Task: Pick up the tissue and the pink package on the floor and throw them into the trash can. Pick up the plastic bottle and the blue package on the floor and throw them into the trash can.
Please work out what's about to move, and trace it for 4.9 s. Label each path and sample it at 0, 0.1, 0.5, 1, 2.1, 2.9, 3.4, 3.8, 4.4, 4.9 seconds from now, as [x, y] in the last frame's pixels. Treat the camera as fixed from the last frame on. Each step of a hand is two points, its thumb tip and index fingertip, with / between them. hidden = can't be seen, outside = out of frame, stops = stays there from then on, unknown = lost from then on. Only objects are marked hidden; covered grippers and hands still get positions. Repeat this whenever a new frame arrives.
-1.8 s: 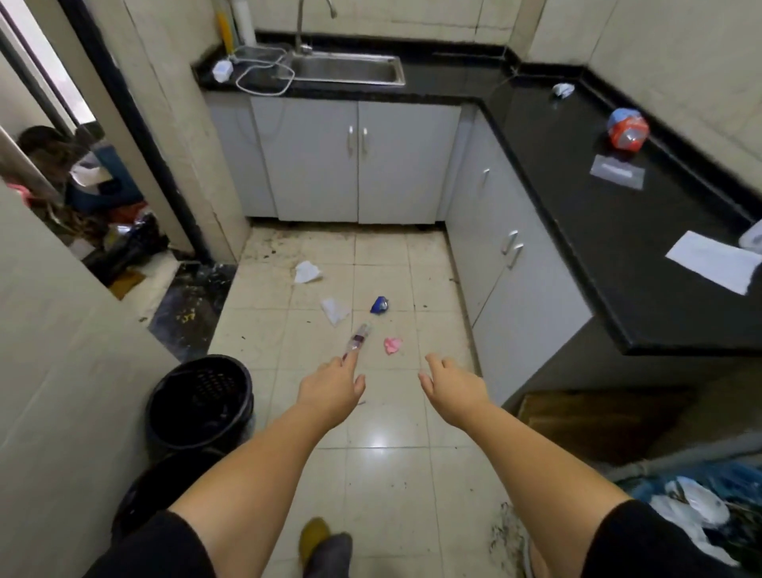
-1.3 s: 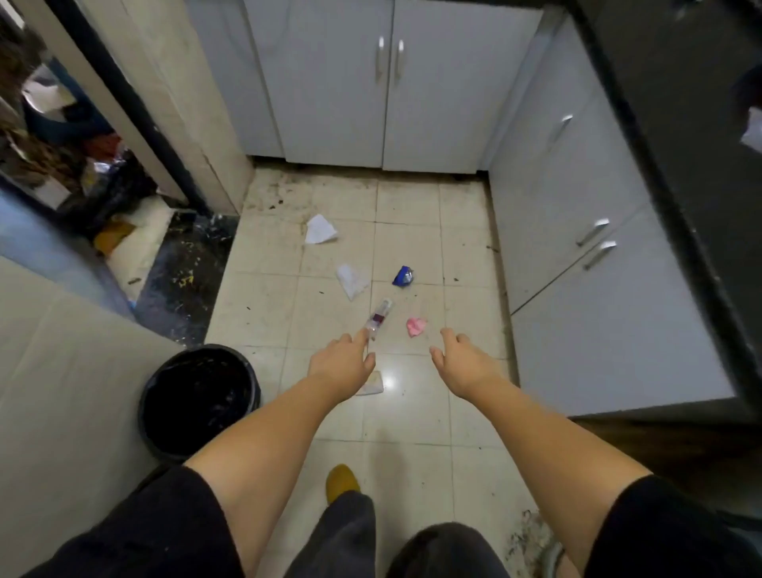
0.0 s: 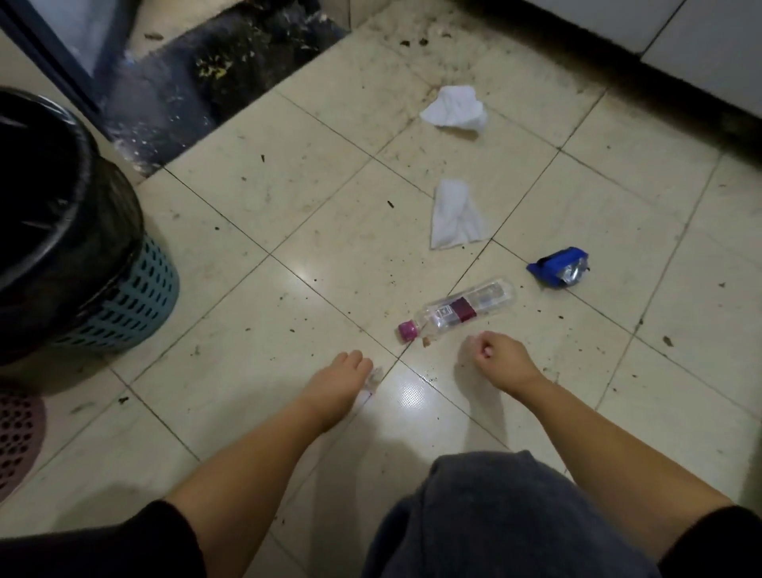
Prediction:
small white tissue packet: [373, 380] [355, 334] [20, 121] [33, 316] hidden [46, 271] stops
pink wrapper: [486, 350] [459, 312] [29, 62] [69, 215] hidden hidden [82, 260] stops
clear bottle with purple cap: [457, 310] [457, 310] hidden hidden [464, 307] [346, 187] outside outside outside outside
blue wrapper: [560, 267] [560, 267] hidden hidden [548, 269] [417, 156] outside [62, 270] stops
left hand: [346, 383]/[366, 367] [328, 335]/[347, 324] outside [21, 284]/[40, 261] [491, 295]/[478, 263] [361, 208]/[340, 182] outside outside outside outside
right hand: [478, 345]/[479, 361] [449, 306]/[449, 324] [68, 105]/[77, 117] [76, 260]/[94, 244] [568, 271]/[557, 235] [427, 156]/[427, 146] outside outside outside outside

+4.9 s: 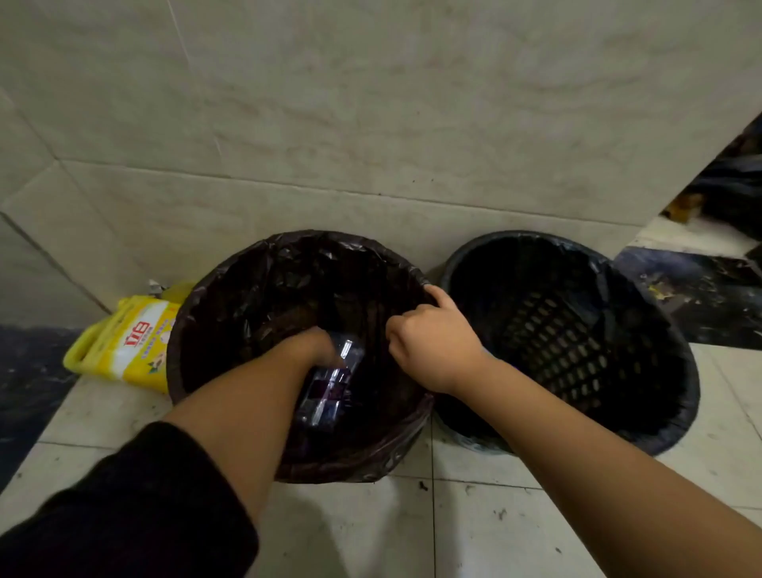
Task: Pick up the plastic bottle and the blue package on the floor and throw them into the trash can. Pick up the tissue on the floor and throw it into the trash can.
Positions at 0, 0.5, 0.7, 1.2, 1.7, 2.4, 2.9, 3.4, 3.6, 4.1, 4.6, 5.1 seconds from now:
clear bottle with purple cap: [330, 384] hidden hidden hidden hidden hidden hidden hidden hidden hidden hidden [349, 371]
folded white tissue: outside outside outside outside outside outside [679, 329] [502, 382] [496, 392] [551, 389] stops
crumpled white tissue: outside outside outside outside outside outside [744, 291] [532, 365] [532, 376] [566, 381] stops
left hand: [349, 365]/[325, 352] [609, 282]/[594, 277] outside outside outside outside [620, 315]/[613, 303] [497, 371]/[488, 357] [504, 388]/[494, 370] outside/[756, 335] [758, 543]/[715, 507] outside
right hand: [393, 329]/[401, 340] [692, 371]/[661, 360] outside outside outside outside [761, 349]/[742, 337] [521, 396]/[528, 391] [537, 396]/[536, 401] outside outside/[754, 552] outside

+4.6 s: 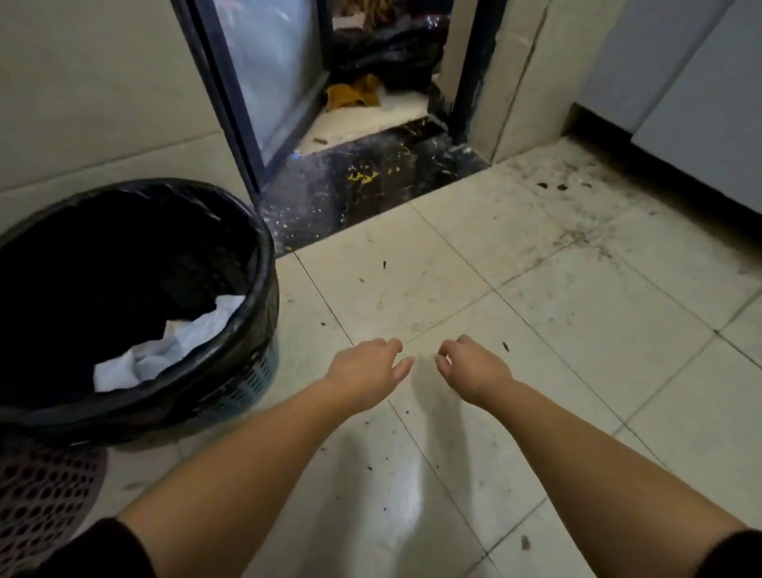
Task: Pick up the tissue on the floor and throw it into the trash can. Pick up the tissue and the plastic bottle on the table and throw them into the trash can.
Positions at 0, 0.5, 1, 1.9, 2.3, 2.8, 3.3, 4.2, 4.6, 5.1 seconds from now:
left hand: [413, 352]/[399, 340] [357, 507]/[321, 520] unknown
right hand: [436, 350]/[442, 352] [423, 481]/[437, 504] unknown

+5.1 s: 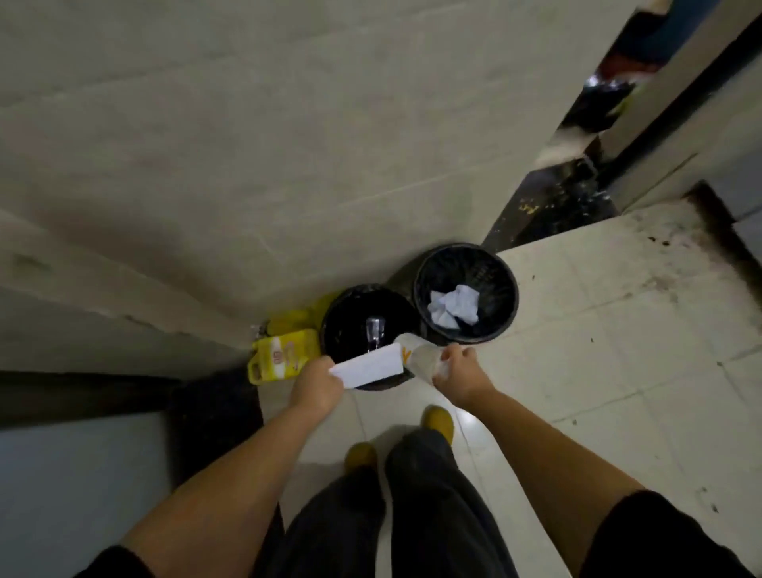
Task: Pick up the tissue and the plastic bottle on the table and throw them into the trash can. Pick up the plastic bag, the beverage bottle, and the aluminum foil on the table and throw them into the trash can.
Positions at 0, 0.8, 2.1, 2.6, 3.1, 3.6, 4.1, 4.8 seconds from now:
flat white tissue sheet: [368, 366] [361, 334] [469, 302] [469, 302] hidden hidden hidden hidden
clear bottle with white cap: [421, 358] [373, 365] [369, 366] [369, 366] hidden hidden hidden hidden
left hand: [331, 375]/[334, 377] [345, 357]/[348, 356] [460, 293]/[455, 282] [546, 343]/[534, 307] outside unknown
right hand: [431, 420]/[439, 394] [390, 366]/[390, 355] [492, 306]/[496, 301] [609, 380]/[617, 372] outside unknown

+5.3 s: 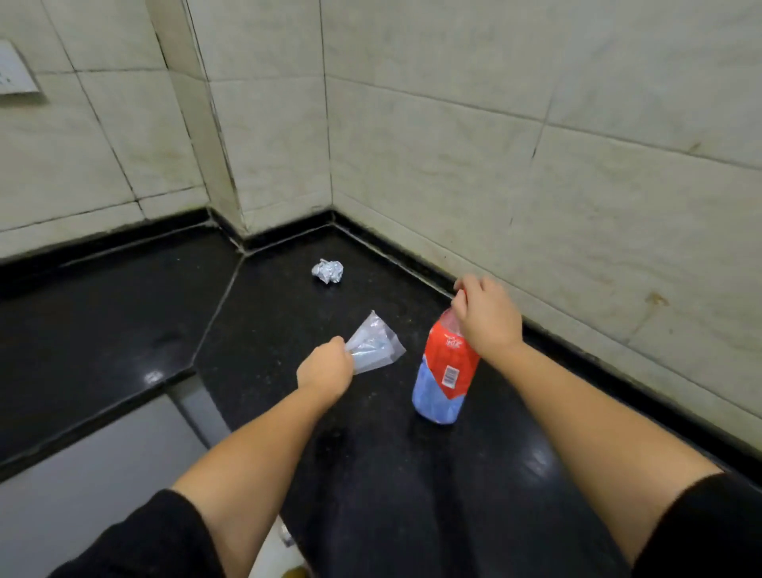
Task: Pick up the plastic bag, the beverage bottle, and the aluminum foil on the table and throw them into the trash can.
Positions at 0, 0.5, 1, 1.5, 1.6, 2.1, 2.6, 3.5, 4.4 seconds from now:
clear plastic bag: [374, 344] [341, 266] [347, 269] [340, 277] [332, 284] [221, 313] outside hidden hidden
red and blue beverage bottle: [446, 367] [342, 329] [334, 322] [327, 319] [327, 317] [278, 335] outside hidden hidden
crumpled aluminum foil ball: [327, 272] [327, 272] [327, 272] [325, 264] [319, 270] [195, 305] hidden hidden hidden
left hand: [339, 352]/[339, 357] [334, 271]/[323, 264] [335, 268]/[338, 244] [327, 280]/[328, 266] [319, 286]/[321, 273] [205, 324]/[194, 309] outside unknown
right hand: [461, 292]/[461, 287] [382, 270]/[374, 277] [381, 272]/[372, 275] [375, 268]/[367, 272] [374, 266]/[366, 270] [330, 284]/[331, 300] [7, 499]/[35, 510] unknown

